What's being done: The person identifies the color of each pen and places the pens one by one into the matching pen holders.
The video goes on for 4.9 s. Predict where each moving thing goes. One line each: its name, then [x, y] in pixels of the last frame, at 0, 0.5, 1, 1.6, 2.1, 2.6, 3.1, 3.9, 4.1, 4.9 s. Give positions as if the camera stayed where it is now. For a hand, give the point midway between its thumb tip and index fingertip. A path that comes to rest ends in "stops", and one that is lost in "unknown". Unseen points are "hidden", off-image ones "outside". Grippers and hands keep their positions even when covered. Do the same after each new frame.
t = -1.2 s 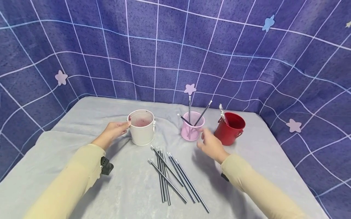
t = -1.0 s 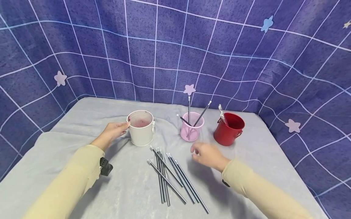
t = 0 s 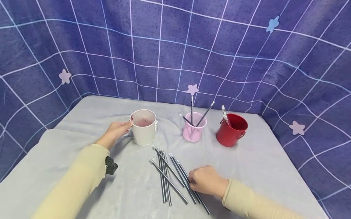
dark pencil with silver end: [193, 187] [192, 187] [192, 173] [192, 141] [197, 120] [206, 110] [202, 117] [201, 124] stops
right hand: [190, 184] [188, 184] [187, 175] [190, 144] [193, 125] [199, 112] [197, 116] [198, 122] [201, 124] [192, 152]

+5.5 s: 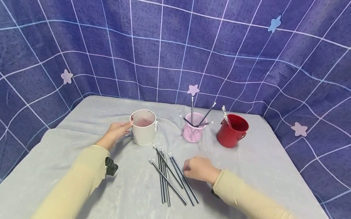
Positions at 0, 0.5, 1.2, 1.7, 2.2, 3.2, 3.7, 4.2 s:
dark pencil with silver end: [184, 178] [184, 178] [182, 169] [186, 166] [186, 159] [197, 125] [199, 121] [204, 106]
right hand: [182, 172] [180, 176] [179, 172] [181, 166] [182, 159] [195, 128] [197, 125] [201, 109]

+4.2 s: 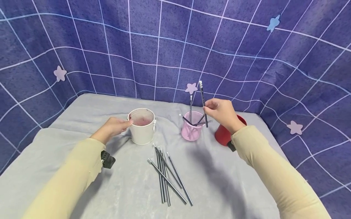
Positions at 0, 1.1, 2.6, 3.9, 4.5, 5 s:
dark pencil with silver end: [204, 105] [197, 117] [202, 120] stops
right hand: [201, 108] [195, 116] [202, 114] [176, 166] [174, 177] [175, 177]

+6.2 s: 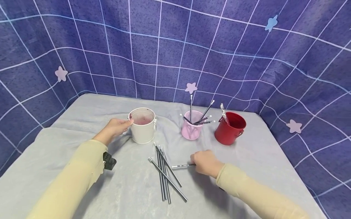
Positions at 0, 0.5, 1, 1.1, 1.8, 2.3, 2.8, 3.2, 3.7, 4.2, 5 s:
dark pencil with silver end: [193, 165] [207, 163] [204, 144] [202, 141] [204, 102] [210, 102] [203, 113] [202, 113] [200, 116] [201, 120] [201, 123]
right hand: [194, 166] [205, 164] [203, 145] [201, 142] [201, 107] [207, 105] [200, 115] [197, 119] [197, 120] [200, 119] [198, 121]

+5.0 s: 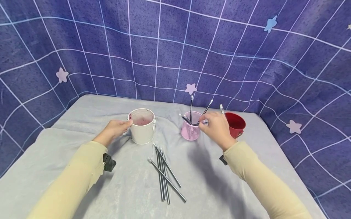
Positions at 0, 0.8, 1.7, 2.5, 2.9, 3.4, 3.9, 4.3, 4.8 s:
dark pencil with silver end: [167, 165] [167, 165] [167, 165] [163, 158] [163, 146] [160, 129] [166, 110] [166, 117] [157, 118]
right hand: [197, 122] [174, 153] [169, 169] [164, 162] [162, 151] [160, 136] [160, 119] [154, 118] [151, 120]

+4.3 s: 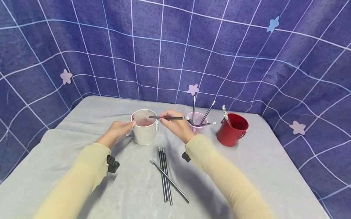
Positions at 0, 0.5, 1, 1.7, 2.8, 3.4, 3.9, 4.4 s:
dark pencil with silver end: [168, 118] [160, 119] [152, 122] stops
dark pencil with silver end: [170, 181] [170, 181] [170, 181] [170, 181] [169, 179] [167, 168] [163, 152] [161, 136]
right hand: [156, 119] [154, 120] [154, 120] [154, 149] [160, 174] [160, 166] [159, 151] [158, 138]

